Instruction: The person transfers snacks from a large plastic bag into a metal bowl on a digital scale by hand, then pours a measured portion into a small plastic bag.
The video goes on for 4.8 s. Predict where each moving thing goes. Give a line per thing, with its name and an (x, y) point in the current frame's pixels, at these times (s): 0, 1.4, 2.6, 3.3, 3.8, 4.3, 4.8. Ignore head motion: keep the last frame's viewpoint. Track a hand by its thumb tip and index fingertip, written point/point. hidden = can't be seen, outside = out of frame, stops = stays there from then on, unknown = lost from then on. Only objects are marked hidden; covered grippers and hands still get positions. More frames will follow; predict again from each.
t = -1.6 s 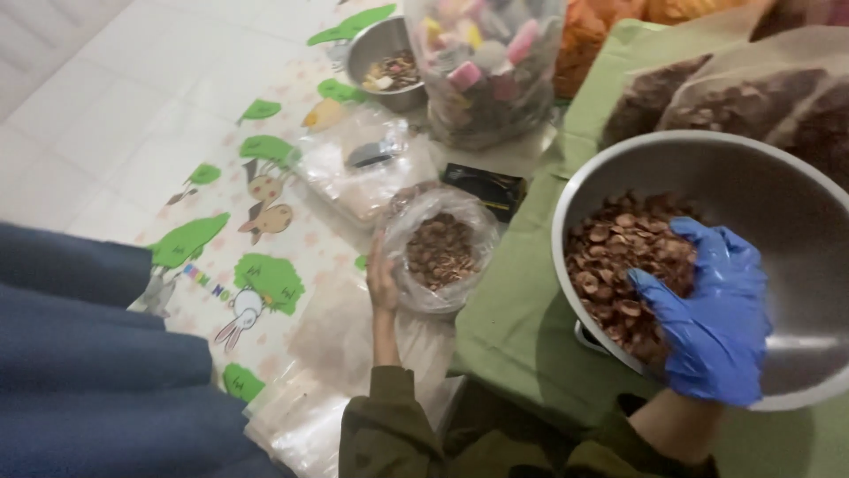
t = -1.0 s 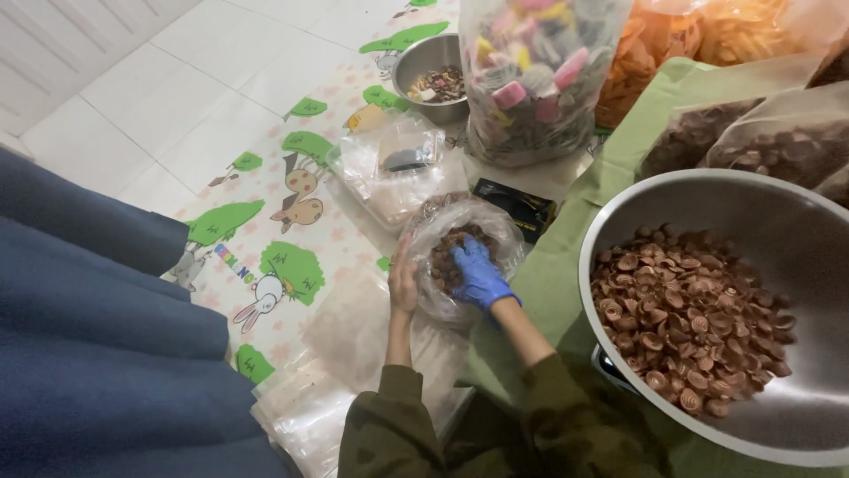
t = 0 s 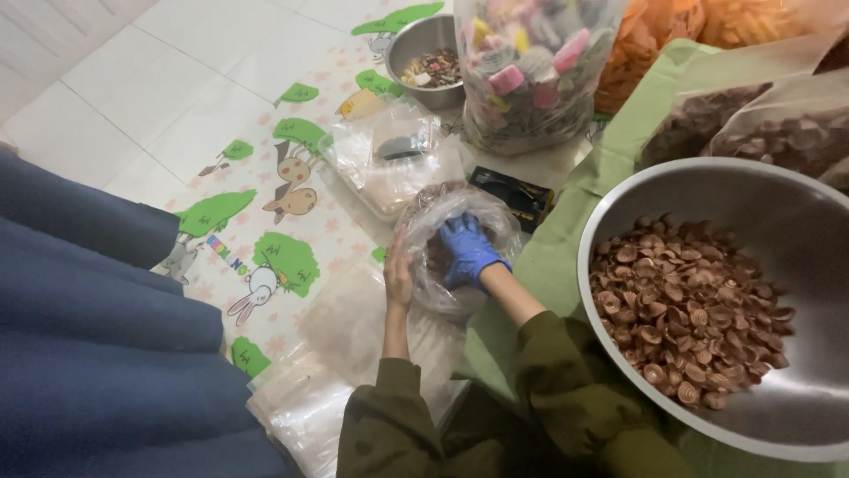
handful of brown snacks: hidden (450, 242) (457, 234) (710, 277) hidden hidden hidden
right hand: (444, 284)/(439, 229) (450, 281)/(439, 238) (446, 248)/(448, 235) (688, 285)/(712, 249) (469, 259)/(473, 232) (445, 277)/(444, 245) (452, 281)/(444, 249)

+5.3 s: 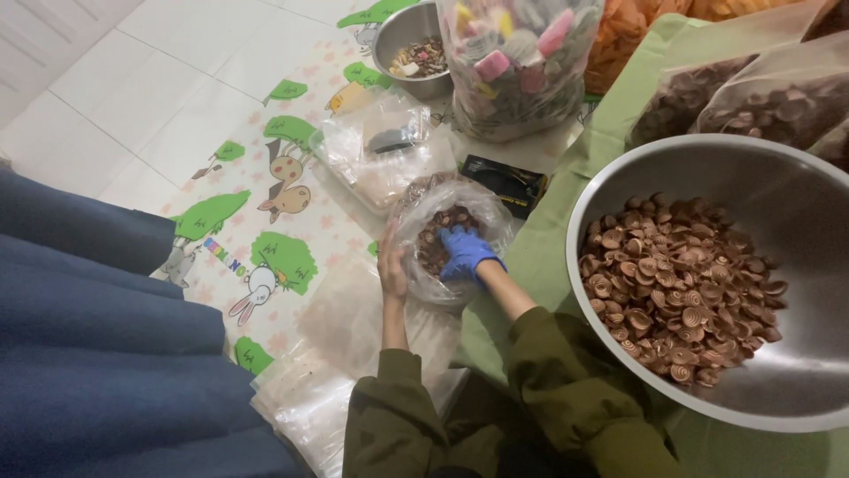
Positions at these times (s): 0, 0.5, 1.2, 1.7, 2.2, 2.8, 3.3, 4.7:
handful of brown snacks: hidden hidden (451, 229) (451, 227) (636, 238) hidden hidden hidden
right hand: (442, 278)/(441, 234) (440, 268)/(434, 246) (443, 242)/(445, 236) (439, 245)/(437, 235) (613, 234)/(623, 227) (477, 247)/(483, 215) (439, 273)/(427, 227) (440, 245)/(428, 227)

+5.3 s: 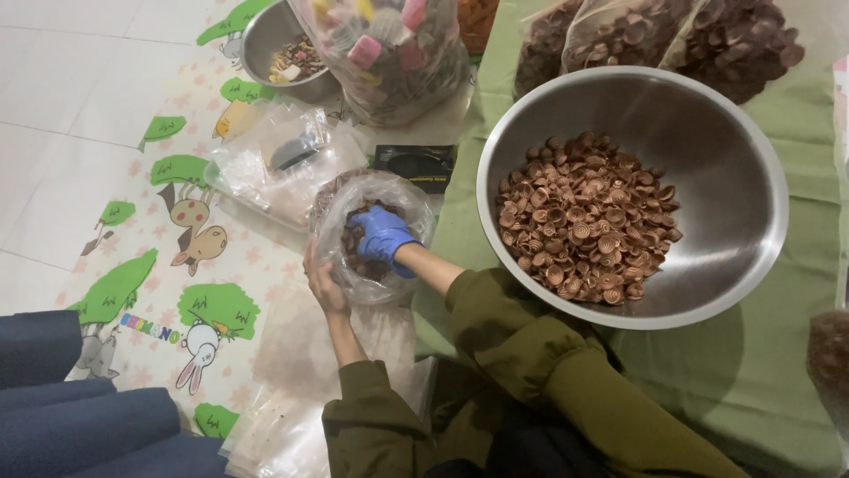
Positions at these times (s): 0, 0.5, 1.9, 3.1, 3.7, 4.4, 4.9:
right hand: (359, 244)/(343, 232) (366, 244)/(349, 232) (585, 292)/(556, 295) (367, 254)/(358, 238) (373, 277)/(356, 241) (366, 265)/(356, 244) (362, 248)/(365, 236)

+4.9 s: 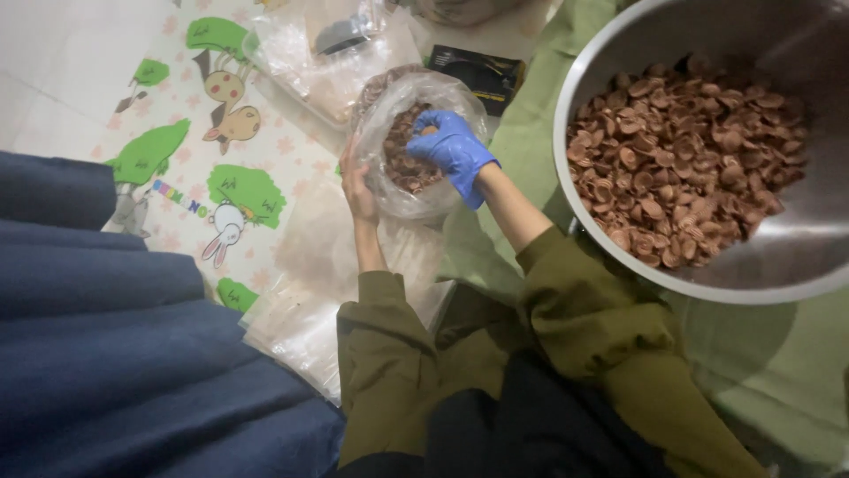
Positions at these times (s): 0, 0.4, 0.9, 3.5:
large metal bowl: (714, 143) (714, 143) (714, 143) outside
handful of brown snacks: (427, 131) (698, 149) hidden hidden
left hand: (362, 165)/(353, 136) (361, 165)/(352, 143) (366, 156)/(344, 141) (799, 273)/(802, 195)
right hand: (404, 148)/(410, 135) (665, 147)/(674, 133) (781, 214)/(807, 185) outside

